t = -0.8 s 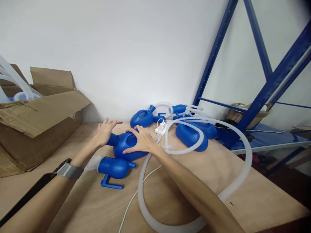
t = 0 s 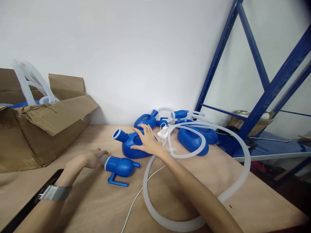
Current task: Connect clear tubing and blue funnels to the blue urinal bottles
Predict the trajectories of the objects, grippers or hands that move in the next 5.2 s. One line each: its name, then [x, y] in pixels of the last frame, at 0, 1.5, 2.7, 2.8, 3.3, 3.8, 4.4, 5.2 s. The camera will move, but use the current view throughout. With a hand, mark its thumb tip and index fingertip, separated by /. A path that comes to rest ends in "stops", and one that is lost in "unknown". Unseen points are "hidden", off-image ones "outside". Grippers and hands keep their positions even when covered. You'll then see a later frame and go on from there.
blue funnel with handle: [120, 167] [149, 165] [150, 168] [148, 166] [149, 176] [151, 180] [151, 181] [150, 184]
clear cap with strap: [102, 159] [136, 158] [137, 162] [136, 159] [139, 168] [140, 171] [144, 172] [144, 174]
left hand: [102, 160]/[107, 152] [135, 166]/[140, 147] [145, 166]/[142, 144] [143, 164]/[142, 145] [145, 172]/[149, 157] [147, 171]/[145, 171] [146, 169]/[142, 176] [147, 169]/[146, 178]
right hand: [129, 147]/[132, 129] [155, 153]/[146, 172] unknown

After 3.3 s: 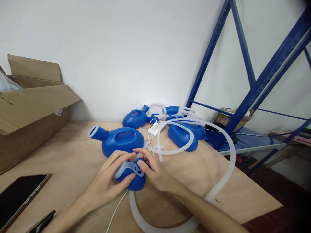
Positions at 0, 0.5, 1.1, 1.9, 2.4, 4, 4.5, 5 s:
blue funnel with handle: [135, 177] [137, 183] [136, 184] [136, 188] [135, 189] [64, 142] hidden hidden
long clear tubing: [187, 173] [187, 173] [187, 173] [187, 173] [187, 173] [183, 170] [180, 166] [179, 162]
clear cap with strap: [124, 169] [126, 173] [130, 173] [130, 175] [127, 179] hidden hidden hidden
left hand: [130, 174]/[136, 157] [132, 173]/[131, 172] [131, 171]/[126, 179] [133, 171]/[131, 181] [136, 168]/[129, 181] [60, 133]/[56, 140] unknown
right hand: [139, 159]/[133, 150] [144, 173]/[132, 159] [138, 170]/[135, 168] [137, 178]/[140, 181] [140, 180]/[143, 186] [148, 152]/[148, 144] [159, 138]/[159, 141] [190, 110]/[186, 116]

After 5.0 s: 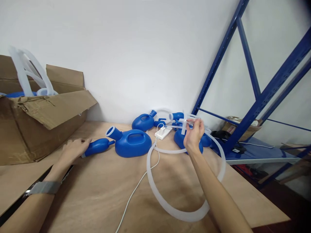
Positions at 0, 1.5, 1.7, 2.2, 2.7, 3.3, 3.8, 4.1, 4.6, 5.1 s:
blue urinal bottle: [133, 143] [133, 145] [133, 145] [134, 147] [136, 146] [135, 152] [135, 155] stops
long clear tubing: [186, 166] [173, 140] [175, 141] [176, 141] [178, 141] stops
right hand: [198, 118]/[193, 123] [131, 137]/[134, 131] [131, 138]/[134, 130] [131, 138]/[134, 132] [132, 137]/[136, 132] [128, 138]/[132, 131] [121, 137]/[128, 135] [115, 139]/[117, 122] [119, 140]/[118, 125] [120, 143]/[117, 125]

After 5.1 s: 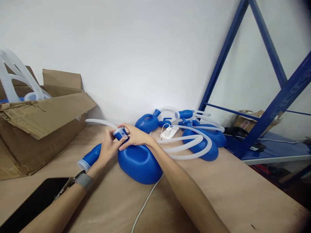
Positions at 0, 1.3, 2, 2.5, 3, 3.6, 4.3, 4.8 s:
left hand: [127, 136]/[116, 134] [127, 130]/[126, 127] [127, 130]/[126, 127] [126, 131]/[125, 128] [128, 131]/[124, 130] [122, 128]/[121, 127] [102, 161]/[103, 150] [101, 158]/[99, 150]
right hand: [121, 149]/[117, 129] [127, 141]/[123, 127] [129, 140]/[121, 127] [129, 139]/[122, 126] [127, 139]/[122, 126] [128, 139]/[122, 126] [124, 137]/[124, 136] [126, 129]/[126, 133]

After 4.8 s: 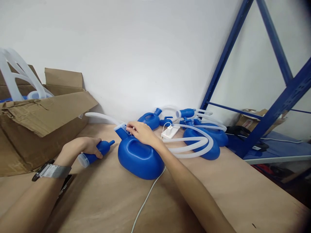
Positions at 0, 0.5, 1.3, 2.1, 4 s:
blue funnel with handle: [97, 151] [94, 145] [124, 148] [140, 121] [109, 117]
long clear tubing: [189, 140] [188, 139] [181, 142] [182, 143] [179, 141]
clear cap with strap: [83, 160] [78, 156] [102, 163] hidden [73, 106]
left hand: [102, 155]/[101, 148] [100, 148]/[99, 139] [122, 155]/[129, 137] [125, 126]/[139, 114] [76, 100]/[73, 83]
right hand: [127, 128]/[127, 131] [135, 131]/[134, 129] [167, 143]/[160, 136] [157, 133]/[161, 135] [146, 134]/[147, 126]

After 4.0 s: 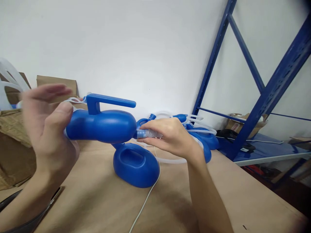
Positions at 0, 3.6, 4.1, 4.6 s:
long clear tubing: [171, 146] hidden hidden [179, 136]
right hand: [138, 140]/[140, 133] [155, 123]/[148, 132] [143, 110]/[131, 119] [140, 113]/[138, 127]

